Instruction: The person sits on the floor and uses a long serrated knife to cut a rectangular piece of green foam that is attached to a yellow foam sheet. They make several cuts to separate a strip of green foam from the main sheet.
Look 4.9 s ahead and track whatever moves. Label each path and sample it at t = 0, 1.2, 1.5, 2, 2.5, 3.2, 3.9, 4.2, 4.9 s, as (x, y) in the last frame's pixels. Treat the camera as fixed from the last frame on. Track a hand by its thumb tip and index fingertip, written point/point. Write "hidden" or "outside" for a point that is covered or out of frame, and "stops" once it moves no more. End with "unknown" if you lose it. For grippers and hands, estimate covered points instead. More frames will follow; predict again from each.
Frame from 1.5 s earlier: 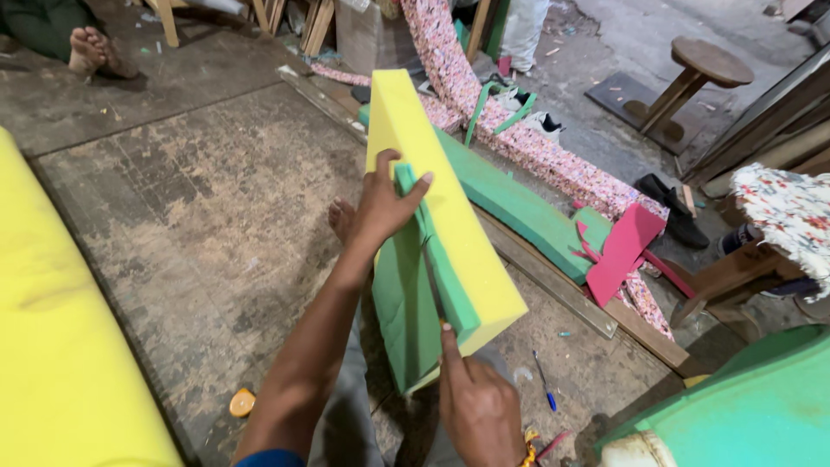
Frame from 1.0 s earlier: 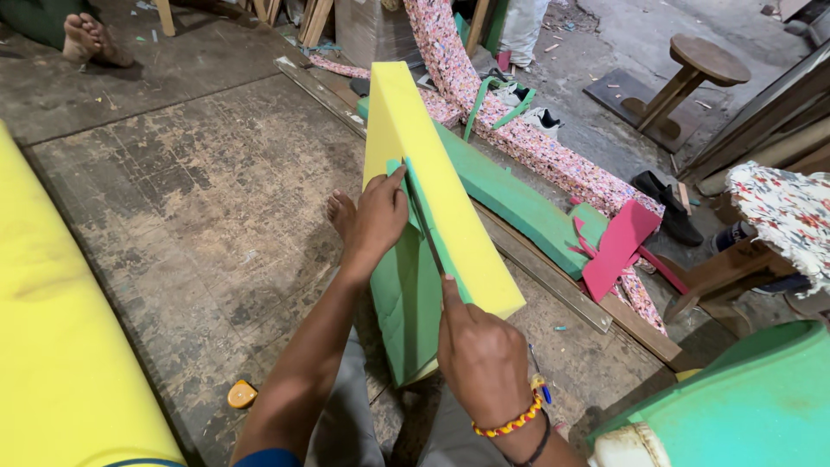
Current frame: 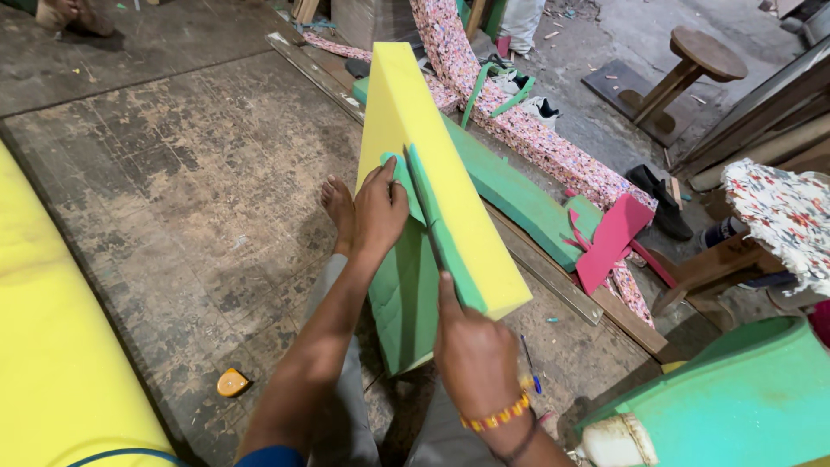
long serrated knife: (429, 227) (426, 259) (432, 249) (435, 257) (434, 230) (429, 252) (425, 244) (425, 233) (415, 245)
left hand: (394, 186)/(393, 161) (392, 189)/(397, 160) (406, 191)/(398, 158) (404, 186)/(396, 152) (401, 193)/(392, 159) (388, 192)/(375, 161) (389, 196)/(389, 161) (387, 201)/(386, 165) (373, 196)/(363, 161)
right hand: (453, 322)/(449, 279) (446, 350)/(450, 316) (451, 332)/(453, 299) (445, 327)/(451, 290) (446, 317)/(451, 282) (454, 345)/(450, 304) (440, 329)/(443, 299) (443, 327)/(441, 293) (441, 344)/(438, 310)

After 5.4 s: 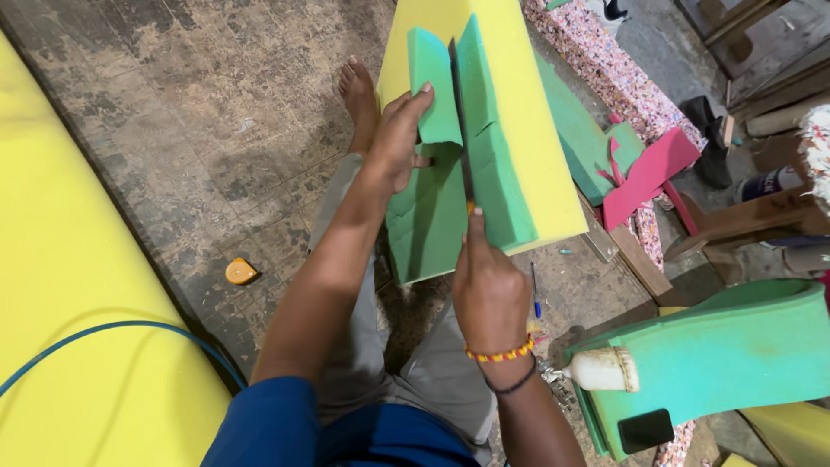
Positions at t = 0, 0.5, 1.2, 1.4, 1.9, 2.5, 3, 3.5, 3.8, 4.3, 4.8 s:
long serrated knife: (464, 145) (469, 132) (460, 161) (457, 124) (460, 133) (456, 155) (460, 162) (455, 136) (455, 164) (452, 161) (445, 139)
left hand: (428, 90)/(434, 96) (422, 92)/(435, 97) (394, 83)/(345, 55) (396, 95)/(373, 73) (389, 94)/(418, 92) (424, 100)/(424, 103) (409, 114)/(421, 111) (397, 120)/(423, 113) (387, 119)/(416, 111) (382, 129)/(410, 116) (396, 139)/(417, 129)
right hand: (466, 240)/(477, 208) (469, 234)/(481, 201) (464, 249)/(471, 214) (466, 235)/(472, 206) (465, 238)/(472, 199) (457, 255)/(467, 222) (464, 253)/(474, 219) (467, 244)/(471, 204) (465, 256)/(468, 213) (463, 271)/(467, 237) (459, 232)/(464, 202)

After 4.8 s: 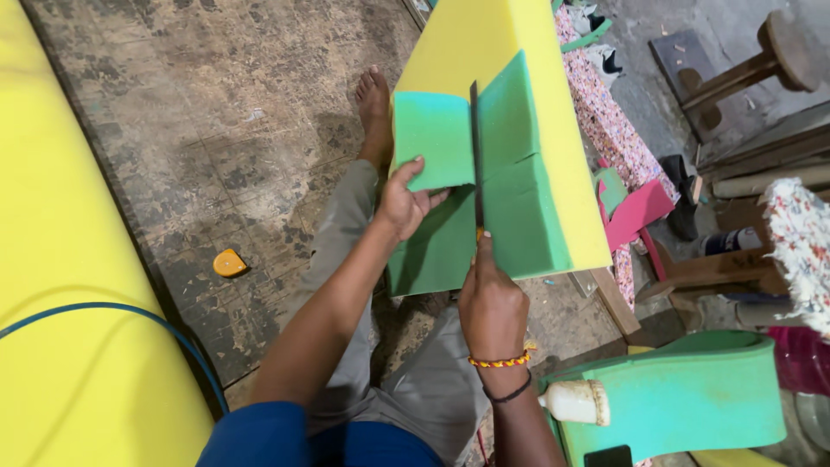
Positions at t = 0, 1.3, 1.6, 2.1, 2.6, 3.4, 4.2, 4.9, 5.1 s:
long serrated knife: (477, 171) (470, 156) (474, 174) (479, 170) (478, 195) (467, 195) (471, 177) (470, 185) (472, 173)
left hand: (420, 159)/(439, 151) (407, 161)/(431, 155) (402, 164)/(427, 158) (399, 162)/(427, 157) (388, 170)/(421, 158) (443, 148)/(435, 146) (429, 154)/(426, 156) (411, 157)/(427, 154) (408, 159)/(428, 155)
right hand: (477, 263)/(486, 235) (472, 257)/(479, 226) (468, 270)/(481, 232) (478, 279)/(487, 246) (478, 285)/(488, 251) (467, 286)/(477, 258) (465, 256)/(481, 232) (462, 275)/(475, 243) (466, 267)/(479, 238)

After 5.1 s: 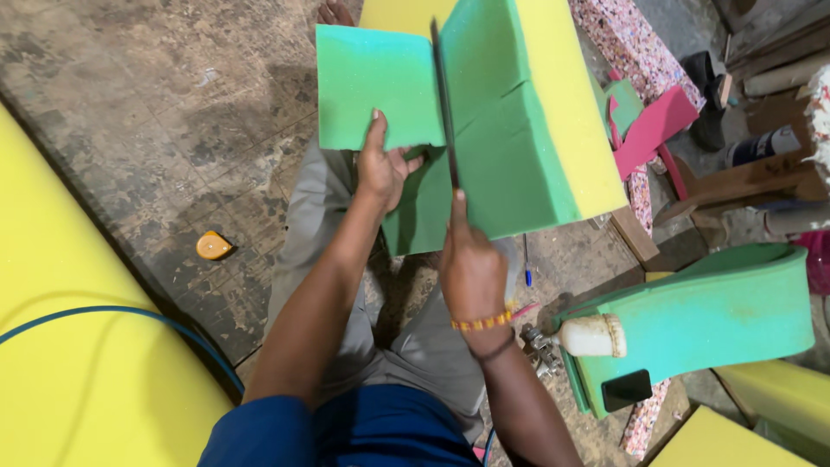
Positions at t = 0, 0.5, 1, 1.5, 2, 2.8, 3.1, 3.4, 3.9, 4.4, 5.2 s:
long serrated knife: (447, 122) (448, 119) (447, 142) (441, 155) (436, 156) (442, 126) (439, 133) (438, 154) (440, 143) (431, 115) (429, 127)
left hand: (375, 112)/(401, 103) (371, 115)/(402, 106) (365, 116)/(398, 105) (353, 120)/(391, 107) (419, 89)/(413, 91) (397, 116)/(403, 120) (394, 118)/(397, 120) (390, 119)/(395, 122) (385, 124)/(392, 121) (379, 126)/(395, 117) (364, 131)/(391, 120)
right hand: (450, 231)/(461, 198) (454, 236)/(464, 204) (446, 239)/(458, 203) (450, 255)/(454, 219) (440, 256)/(447, 224) (446, 229)/(457, 196) (443, 231)/(453, 199) (441, 247)/(450, 209) (445, 248)/(454, 204) (445, 234)/(450, 190) (444, 240)/(449, 196)

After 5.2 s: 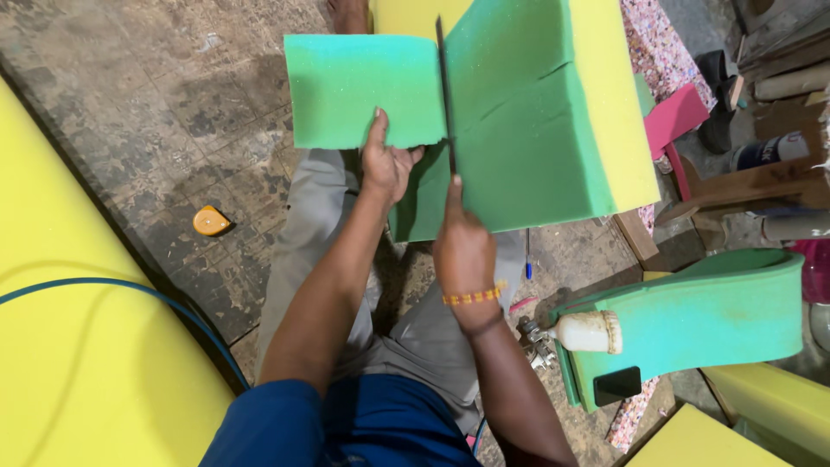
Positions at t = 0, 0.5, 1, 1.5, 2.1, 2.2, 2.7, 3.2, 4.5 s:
long serrated knife: (447, 110) (444, 102) (439, 127) (441, 143) (439, 155) (440, 192) (433, 149) (434, 128) (436, 140)
left hand: (377, 111)/(405, 100) (369, 109)/(397, 102) (358, 110)/(391, 104) (351, 116)/(384, 109) (422, 100)/(410, 95) (454, 100)/(426, 89) (399, 99)/(392, 108) (391, 104)/(393, 110) (371, 108)/(393, 104)
right hand: (455, 229)/(463, 184) (453, 226)/(459, 180) (440, 233)/(455, 185) (449, 231)/(453, 192) (444, 247)/(449, 213) (435, 241)/(447, 211) (440, 243)/(446, 213) (438, 229)/(449, 185) (440, 235)/(446, 190)

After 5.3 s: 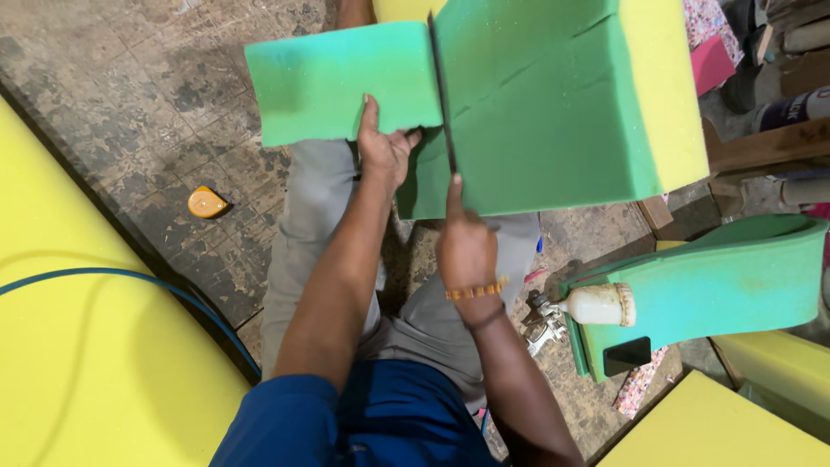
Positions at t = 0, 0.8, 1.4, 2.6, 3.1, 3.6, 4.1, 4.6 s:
long serrated knife: (444, 108) (444, 108) (448, 160) (432, 60) (430, 63) (428, 73) (427, 88) (433, 122)
left hand: (366, 95)/(392, 85) (361, 101)/(391, 90) (452, 88)/(423, 77) (401, 96)/(412, 108) (390, 99)/(408, 110) (384, 101)/(402, 104) (377, 105)/(392, 98) (370, 109)/(389, 102)
right hand: (453, 219)/(459, 167) (452, 209)/(460, 165) (450, 221)/(460, 189) (442, 175)/(449, 129) (440, 179)/(449, 132) (439, 187)/(444, 139) (438, 198)/(444, 154) (441, 213)/(448, 177)

